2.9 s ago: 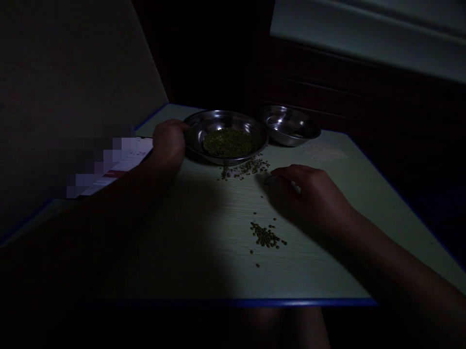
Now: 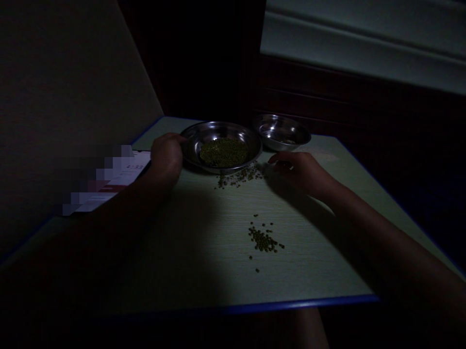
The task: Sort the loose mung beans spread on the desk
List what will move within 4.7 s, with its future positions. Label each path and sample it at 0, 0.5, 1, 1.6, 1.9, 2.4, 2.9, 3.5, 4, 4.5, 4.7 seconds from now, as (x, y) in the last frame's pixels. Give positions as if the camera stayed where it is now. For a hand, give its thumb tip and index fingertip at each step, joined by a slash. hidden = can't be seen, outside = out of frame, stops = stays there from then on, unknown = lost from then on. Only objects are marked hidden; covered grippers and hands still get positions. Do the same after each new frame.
clear plastic spoon: (268, 168) (275, 172) (275, 172) (275, 171) (272, 174) (266, 178) (268, 174) (268, 179) (270, 180) (257, 196) (253, 206)
right hand: (278, 168)/(262, 166) (285, 173)/(270, 170) (285, 173)/(270, 168) (287, 168)/(270, 164) (285, 171)/(266, 169) (283, 178)/(263, 179) (283, 175)/(264, 172) (282, 178)/(263, 176) (282, 178)/(264, 179) (268, 191)/(255, 198) (261, 203)/(246, 208)

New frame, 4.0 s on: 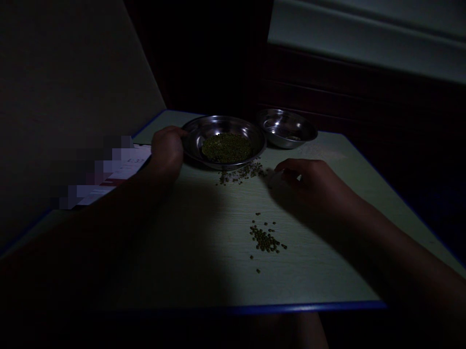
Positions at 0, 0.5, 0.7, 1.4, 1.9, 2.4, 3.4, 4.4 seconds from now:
clear plastic spoon: (273, 177) (260, 194) (255, 203) (270, 180) (281, 167) (283, 170) (307, 151) (276, 171)
right hand: (286, 176)/(267, 176) (271, 189)/(257, 195) (264, 200)/(248, 205) (282, 181)/(268, 178) (285, 171)/(277, 165) (287, 173)/(278, 170) (310, 153)/(300, 145) (285, 171)/(272, 172)

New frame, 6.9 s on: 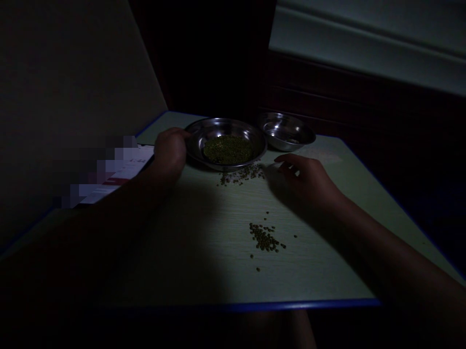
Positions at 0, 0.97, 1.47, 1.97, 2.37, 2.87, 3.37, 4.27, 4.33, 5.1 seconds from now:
clear plastic spoon: (274, 168) (274, 166) (269, 171) (268, 169) (268, 171) (282, 162) (281, 168) (305, 157) (307, 157) (269, 173)
right hand: (283, 170)/(267, 163) (282, 169)/(269, 161) (277, 172)/(264, 165) (276, 171)/(263, 165) (276, 171)/(265, 164) (284, 166)/(276, 159) (286, 171)/(276, 164) (307, 161)/(299, 157) (310, 158)/(302, 153) (286, 180)/(263, 171)

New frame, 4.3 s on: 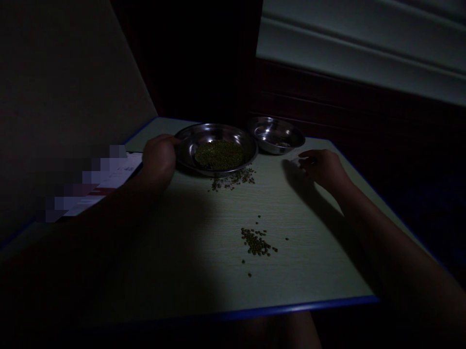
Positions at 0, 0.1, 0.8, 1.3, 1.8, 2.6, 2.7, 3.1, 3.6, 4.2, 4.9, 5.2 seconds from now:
clear plastic spoon: (296, 160) (298, 159) (261, 177) (259, 180) (260, 178) (263, 179) (263, 179) (264, 181) (265, 182) (266, 182) (267, 184) (258, 205)
right hand: (298, 164)/(290, 159) (301, 161)/(294, 156) (278, 183)/(256, 175) (272, 183)/(252, 180) (277, 182)/(254, 187) (280, 181)/(258, 187) (281, 180)/(258, 185) (279, 184)/(260, 192) (283, 183)/(262, 181) (282, 185)/(266, 185) (284, 189)/(268, 190) (273, 203)/(256, 208)

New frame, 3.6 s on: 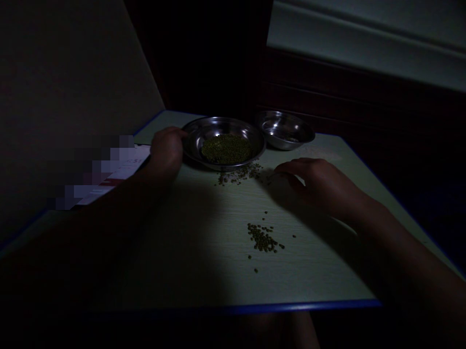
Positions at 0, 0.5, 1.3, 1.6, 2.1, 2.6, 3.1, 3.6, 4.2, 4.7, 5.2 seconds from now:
clear plastic spoon: (271, 177) (272, 178) (273, 180) (264, 200) (276, 172) (275, 173) (270, 174) (268, 177) (263, 179) (274, 171) (277, 168)
right hand: (290, 179)/(268, 177) (289, 181)/(272, 181) (290, 185)/(274, 186) (279, 199)/(262, 203) (292, 176)/(274, 174) (285, 179)/(269, 172) (282, 178)/(266, 170) (279, 180)/(261, 174) (277, 185)/(258, 181) (282, 177)/(267, 168) (286, 175)/(270, 165)

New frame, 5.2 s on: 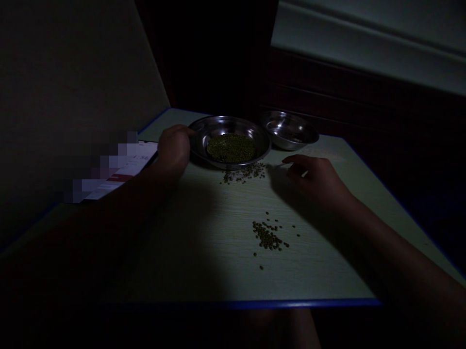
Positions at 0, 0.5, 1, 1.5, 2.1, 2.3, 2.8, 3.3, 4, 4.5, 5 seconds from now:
clear plastic spoon: (280, 168) (267, 169) (267, 171) (280, 173) (275, 178) (266, 180) (273, 182) (271, 182) (270, 171) (278, 175) (274, 181)
right hand: (289, 175)/(274, 165) (284, 174)/(263, 169) (286, 177)/(262, 178) (295, 173)/(271, 172) (290, 178)/(270, 175) (283, 181)/(261, 184) (292, 181)/(267, 182) (290, 181)/(267, 183) (287, 176)/(266, 176) (293, 180)/(274, 174) (288, 184)/(269, 181)

